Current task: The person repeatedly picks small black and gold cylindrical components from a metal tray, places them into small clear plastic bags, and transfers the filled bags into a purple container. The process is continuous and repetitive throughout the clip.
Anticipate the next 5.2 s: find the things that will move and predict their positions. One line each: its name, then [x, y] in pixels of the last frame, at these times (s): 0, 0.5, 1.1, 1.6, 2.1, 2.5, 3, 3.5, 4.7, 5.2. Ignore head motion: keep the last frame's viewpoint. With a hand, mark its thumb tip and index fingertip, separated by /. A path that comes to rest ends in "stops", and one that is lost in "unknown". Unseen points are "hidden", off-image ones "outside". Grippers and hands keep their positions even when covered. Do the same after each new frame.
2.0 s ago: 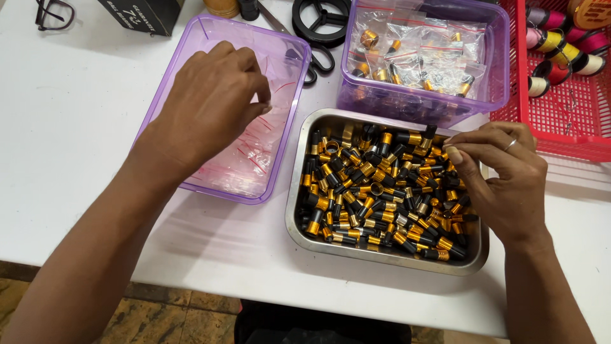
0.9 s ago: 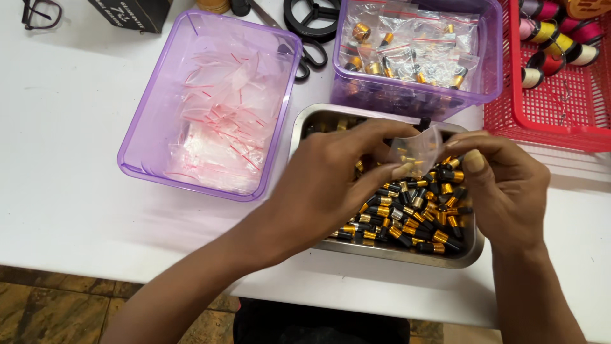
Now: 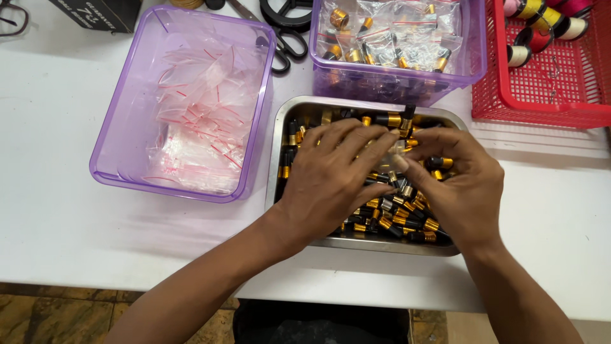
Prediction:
small clear zip bag: [391, 161] [377, 170] [375, 181] [375, 179] [359, 133] [361, 136] [374, 159] [380, 170] [386, 174] [386, 177]
black and gold cylindrical component: hidden hidden hidden hidden hidden hidden [400, 152] [395, 173] [388, 178] [389, 179]
left hand: [392, 190]/[394, 133] [390, 195]/[388, 145] [391, 202]/[393, 168] [388, 200]/[391, 169] [373, 150]/[364, 111] [376, 152]/[368, 117] [388, 179]/[389, 141] [391, 190]/[393, 151] [385, 169]/[381, 162] [384, 168]/[379, 165]
right hand: [395, 159]/[417, 136] [419, 159]/[407, 154] [402, 179]/[385, 179] [406, 173]/[390, 180] [501, 101]/[506, 102] [400, 163]/[395, 150] [401, 158]/[406, 143] [409, 174]/[406, 147] [404, 163]/[404, 165] [398, 164]/[395, 167]

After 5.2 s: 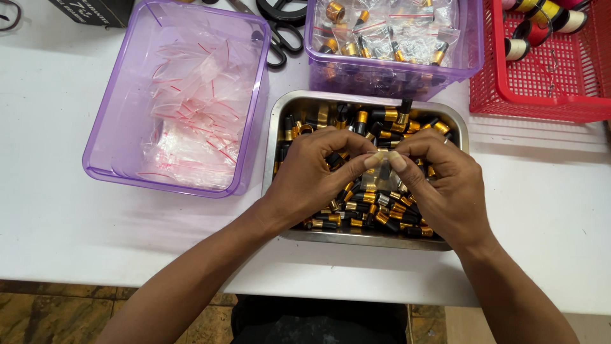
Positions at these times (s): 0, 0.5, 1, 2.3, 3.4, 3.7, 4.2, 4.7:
small clear zip bag: [381, 170] [377, 174] [378, 176] [378, 164] [374, 160] [374, 163] [379, 169] [433, 8]
black and gold cylindrical component: [384, 172] [380, 178] [379, 179] [378, 168] [372, 160] [373, 164] [378, 171] [433, 13]
left hand: [379, 161]/[374, 158] [378, 159]/[369, 163] [380, 165]/[369, 165] [368, 152]/[360, 151] [366, 143]/[365, 144] [366, 143]/[365, 144] [375, 153]/[375, 153] [374, 157]/[367, 165]
right hand: [393, 157]/[390, 161] [387, 162]/[388, 164] [389, 165]/[384, 168] [404, 160]/[395, 153] [380, 181]/[379, 172] [378, 187]/[384, 188] [389, 165]/[386, 161] outside

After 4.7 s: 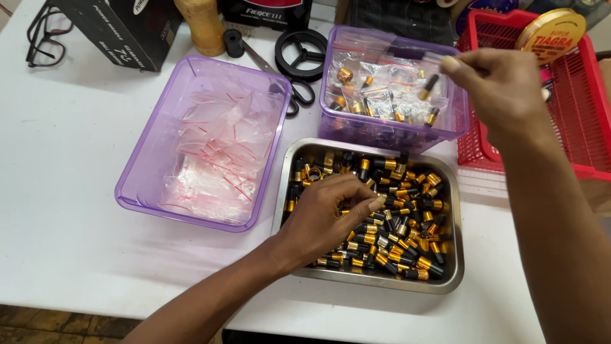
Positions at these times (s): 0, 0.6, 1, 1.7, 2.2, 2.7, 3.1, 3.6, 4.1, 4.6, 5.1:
small clear zip bag: [429, 84] [395, 82] stops
black and gold cylindrical component: [429, 87] [408, 84] [394, 81] stops
small clear zip bag: hidden hidden hidden hidden [238, 104] [402, 193] [402, 199] [397, 209] [390, 210] [387, 218] [390, 212]
left hand: [380, 203]/[372, 210] [386, 210]/[377, 213] [373, 202]/[372, 199] [216, 127]/[215, 129] [242, 101]/[226, 99] [387, 189]/[380, 181] [393, 191]/[389, 190] [390, 201]/[389, 202] [399, 228]/[406, 188] [398, 228]/[418, 193] [397, 229]/[405, 193]
right hand: [441, 62]/[442, 64] [386, 84]/[390, 74] [411, 88]/[415, 78] [439, 198]/[442, 190] [437, 203]/[438, 194] [450, 204]/[447, 194] [417, 212]/[427, 189] [412, 220]/[413, 213] [401, 216]/[396, 209] [395, 223]/[395, 216] [405, 228]/[393, 211]

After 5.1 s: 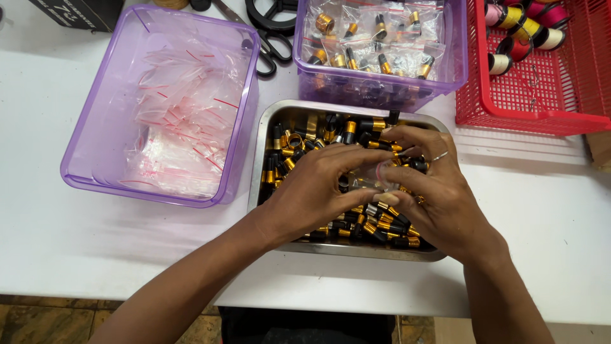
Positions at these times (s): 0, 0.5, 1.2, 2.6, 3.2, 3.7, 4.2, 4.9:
small clear zip bag: [374, 178] [362, 147] [370, 165] [382, 185] [384, 185] [385, 186] [380, 187] [384, 190]
black and gold cylindrical component: hidden hidden [403, 200] [385, 189] [387, 188] [390, 191] [384, 192] hidden
left hand: [382, 196]/[391, 156] [368, 163]/[372, 119] [377, 186]/[387, 140] [381, 177]/[382, 175] [383, 176]/[379, 173] [387, 178]/[381, 181] [386, 176]/[379, 180] [390, 183]/[373, 185]
right hand: [389, 196]/[377, 177] [394, 196]/[391, 191] [407, 201]/[403, 193] [397, 179]/[401, 166] [402, 174]/[405, 180] [398, 175]/[399, 183] [391, 181]/[391, 184] [391, 187]/[388, 185]

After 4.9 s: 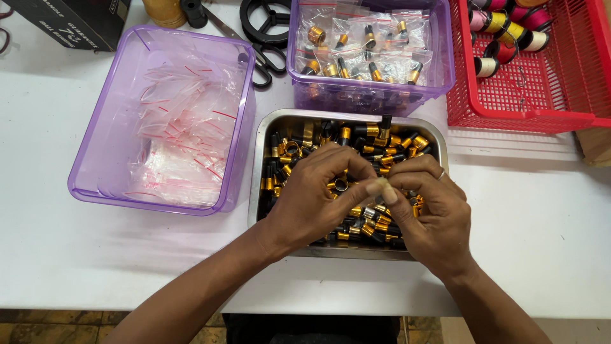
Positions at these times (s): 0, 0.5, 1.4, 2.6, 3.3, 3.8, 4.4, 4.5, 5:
small clear zip bag: [378, 191] [379, 188] [377, 184] [389, 141] [384, 32] stops
black and gold cylindrical component: hidden hidden [376, 186] [382, 143] [384, 32] stops
left hand: [383, 184]/[367, 187] [382, 187]/[371, 178] [369, 166]/[357, 175] [359, 154]/[355, 122] [362, 161]/[361, 171] [365, 173]/[364, 178] [199, 119]/[209, 94] [213, 129]/[220, 93] [208, 75]/[200, 84]
right hand: [385, 188]/[382, 187] [389, 183]/[390, 181] [391, 177]/[390, 178] [397, 162]/[401, 153] [407, 21]/[419, 7] [391, 54]/[406, 25] [424, 136]/[435, 111] [423, 140]/[428, 118] [422, 151]/[429, 131]

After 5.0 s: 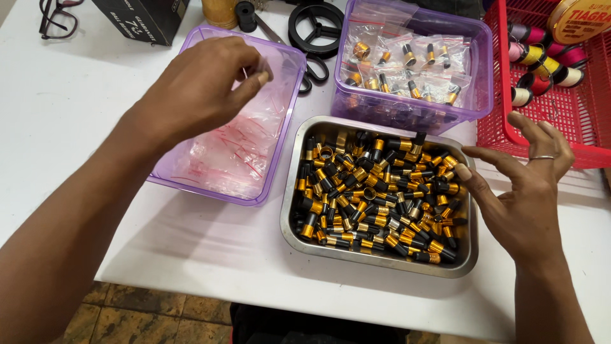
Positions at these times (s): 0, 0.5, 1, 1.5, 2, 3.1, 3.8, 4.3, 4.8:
small clear zip bag: [270, 78] [365, 129] [431, 184] [414, 199] [415, 202] [386, 155] [393, 169] [396, 178] [397, 177]
left hand: [267, 76]/[256, 83] [338, 145]/[347, 99] [428, 215]/[444, 153] [417, 232]/[433, 180] [419, 233]/[433, 184] [393, 169]/[400, 138] [403, 192]/[403, 155] [404, 206]/[411, 157] [406, 203]/[413, 159]
right hand: [458, 170]/[466, 151] [467, 161]/[468, 146] [446, 176]/[443, 169] [419, 196]/[410, 184] [412, 205]/[408, 194] [442, 162]/[443, 155] [401, 163]/[397, 150] [402, 151]/[407, 153] [401, 170]/[403, 144]

